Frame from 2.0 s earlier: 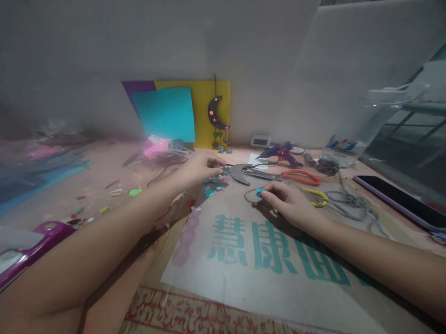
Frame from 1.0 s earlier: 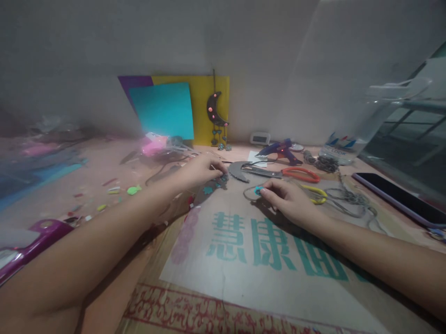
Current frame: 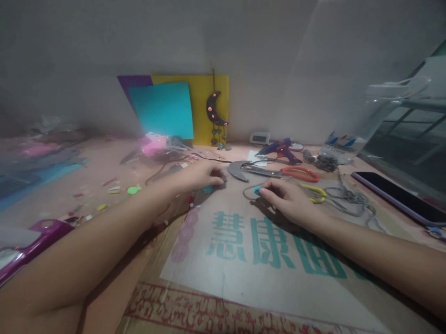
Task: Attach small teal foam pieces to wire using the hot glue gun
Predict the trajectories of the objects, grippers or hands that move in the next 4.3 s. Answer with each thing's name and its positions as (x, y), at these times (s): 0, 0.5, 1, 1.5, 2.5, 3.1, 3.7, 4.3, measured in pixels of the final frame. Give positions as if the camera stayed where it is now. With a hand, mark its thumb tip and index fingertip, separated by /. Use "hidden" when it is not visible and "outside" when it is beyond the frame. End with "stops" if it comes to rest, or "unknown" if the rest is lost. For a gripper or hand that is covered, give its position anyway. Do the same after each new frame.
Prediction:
small grey foam piece: (220, 185) (236, 189) (256, 195) (254, 195) hidden hidden hidden hidden
left hand: (222, 182)/(225, 184) (213, 163)/(217, 164) (256, 192)/(258, 195) (253, 191)/(247, 202) (255, 195)/(250, 202) (252, 191)/(248, 198) (257, 195)/(252, 200) (252, 192)/(247, 200)

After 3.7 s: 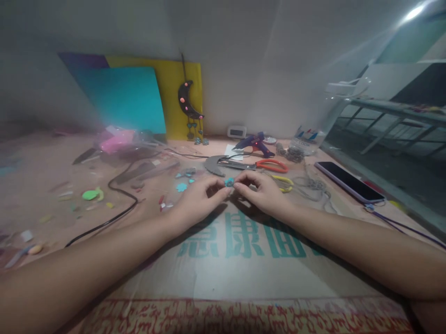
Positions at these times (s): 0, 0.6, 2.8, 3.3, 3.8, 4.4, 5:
small teal foam piece: (229, 183) (225, 182) (221, 174) (222, 176) (222, 176) (217, 168) (210, 163)
long grey cord: (310, 189) (311, 187) (305, 257) (301, 255) (298, 252) (293, 249) (293, 256)
left hand: (230, 189)/(227, 194) (226, 186)/(222, 195) (222, 179)/(218, 189) (223, 180)/(218, 190) (223, 181)/(218, 191) (216, 174)/(216, 184) (208, 169)/(211, 176)
right hand: (235, 185)/(234, 188) (234, 188)/(234, 192) (279, 172)/(272, 162) (272, 178)/(254, 166) (264, 179)/(255, 171) (257, 170)/(254, 156) (253, 176)/(255, 163)

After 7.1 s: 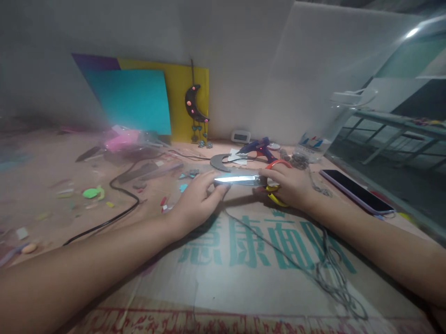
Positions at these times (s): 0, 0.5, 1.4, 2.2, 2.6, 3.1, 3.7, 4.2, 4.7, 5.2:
scissors with red and yellow handles: (263, 181) (264, 167) (257, 174) stops
small teal foam piece: (224, 177) (226, 175) (236, 187) (236, 193) (238, 195) (235, 193) (236, 198) (237, 197) (236, 194) (237, 192)
left hand: (225, 184)/(226, 190) (224, 180)/(223, 190) (235, 192)/(232, 202) (238, 200)/(242, 192) (239, 203)/(238, 198) (235, 200)/(235, 190) (235, 197)/(234, 203) stops
right hand: (257, 188)/(260, 175) (258, 176)/(260, 162) (245, 191)/(244, 190) (242, 196)/(242, 201) (241, 197)/(241, 201) (241, 197)/(242, 202) (241, 199)/(240, 202) (240, 198)/(240, 201) (241, 195)/(241, 198) (244, 194)/(240, 194)

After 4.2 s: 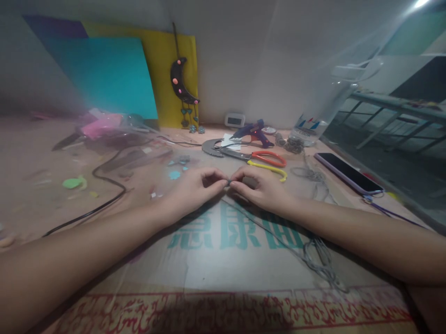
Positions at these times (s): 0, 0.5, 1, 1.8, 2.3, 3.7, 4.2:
left hand: (227, 183)/(227, 186) (228, 181)/(225, 188) (229, 180)/(225, 188) (227, 180)/(223, 186) (226, 182)/(223, 188) (225, 182)/(222, 179) (226, 183)/(224, 175)
right hand: (232, 183)/(232, 186) (233, 180)/(233, 183) (235, 179)/(232, 179) (239, 174)/(234, 179) (234, 179)/(232, 184) stops

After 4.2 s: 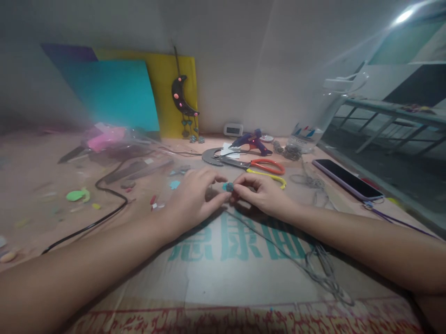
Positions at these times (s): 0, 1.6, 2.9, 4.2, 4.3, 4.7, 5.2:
blue hot glue gun: (252, 140) (251, 139) (259, 138) (269, 179) stops
small teal foam piece: (229, 186) (223, 180) stops
long grey cord: (299, 263) (294, 255) (295, 256) stops
left hand: (226, 193)/(224, 184) (219, 181)/(218, 187) stops
right hand: (232, 187)/(233, 194) (250, 149)/(253, 145) (254, 146)/(258, 147) (258, 184)/(263, 183) (256, 185)/(261, 183) (255, 187)/(261, 188) (254, 188)/(258, 187)

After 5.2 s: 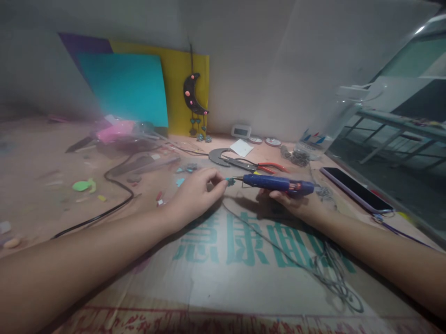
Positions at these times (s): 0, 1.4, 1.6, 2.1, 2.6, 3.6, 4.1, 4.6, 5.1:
blue hot glue gun: (277, 186) (278, 188) (277, 189) (279, 189) hidden (256, 164) (256, 168) (280, 180) (278, 180)

